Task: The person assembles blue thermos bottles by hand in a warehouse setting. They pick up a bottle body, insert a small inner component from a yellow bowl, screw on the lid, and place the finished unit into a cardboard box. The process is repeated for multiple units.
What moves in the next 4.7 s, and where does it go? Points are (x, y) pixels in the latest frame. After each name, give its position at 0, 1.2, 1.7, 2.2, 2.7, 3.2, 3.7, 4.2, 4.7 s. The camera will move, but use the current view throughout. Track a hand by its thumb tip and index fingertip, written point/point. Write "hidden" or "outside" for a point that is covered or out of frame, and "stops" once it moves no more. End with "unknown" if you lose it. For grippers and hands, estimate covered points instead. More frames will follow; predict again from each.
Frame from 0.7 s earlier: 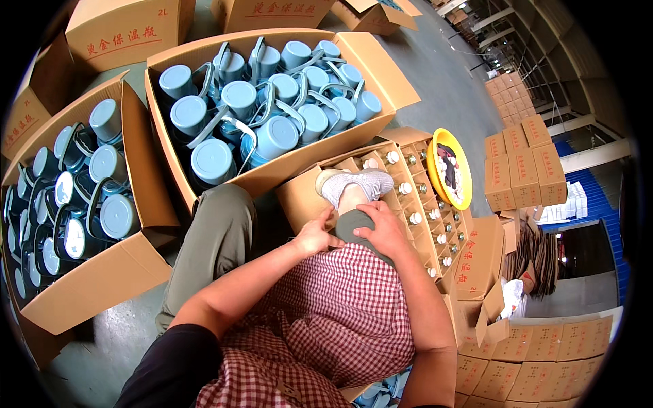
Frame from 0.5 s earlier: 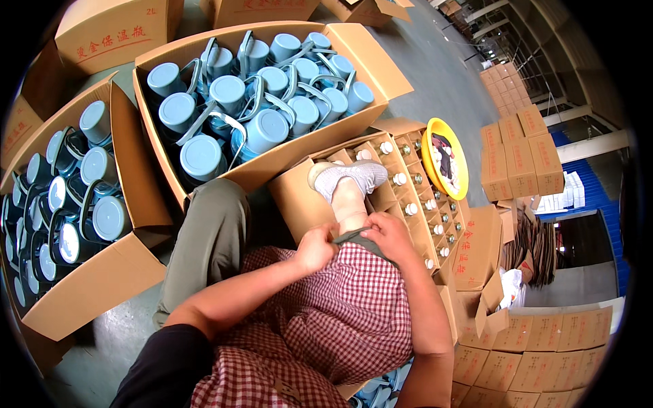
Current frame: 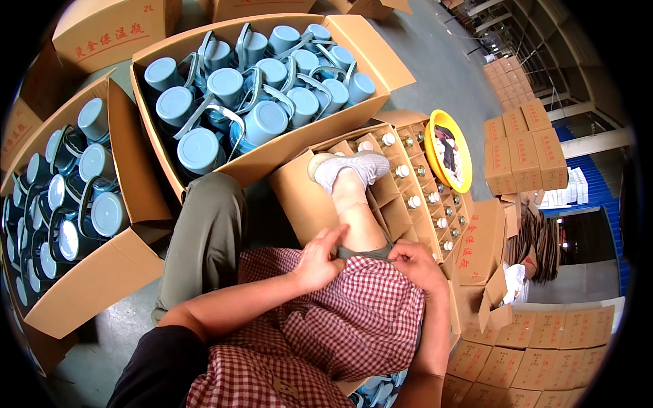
left hand: (341, 261)/(344, 232) (335, 262)/(343, 237) (337, 296)/(352, 280) (328, 275)/(340, 247) (331, 283)/(348, 265) (329, 289)/(347, 269) (333, 293)/(352, 276) (335, 298)/(352, 279) (340, 314)/(357, 285)
right hand: (395, 265)/(393, 262) (395, 271)/(396, 265) (397, 267)/(397, 260) (369, 271)/(374, 269) (379, 274)/(382, 272) (376, 266)/(380, 264) (375, 264)/(379, 262) (375, 263)/(379, 261) (353, 263)/(356, 250)

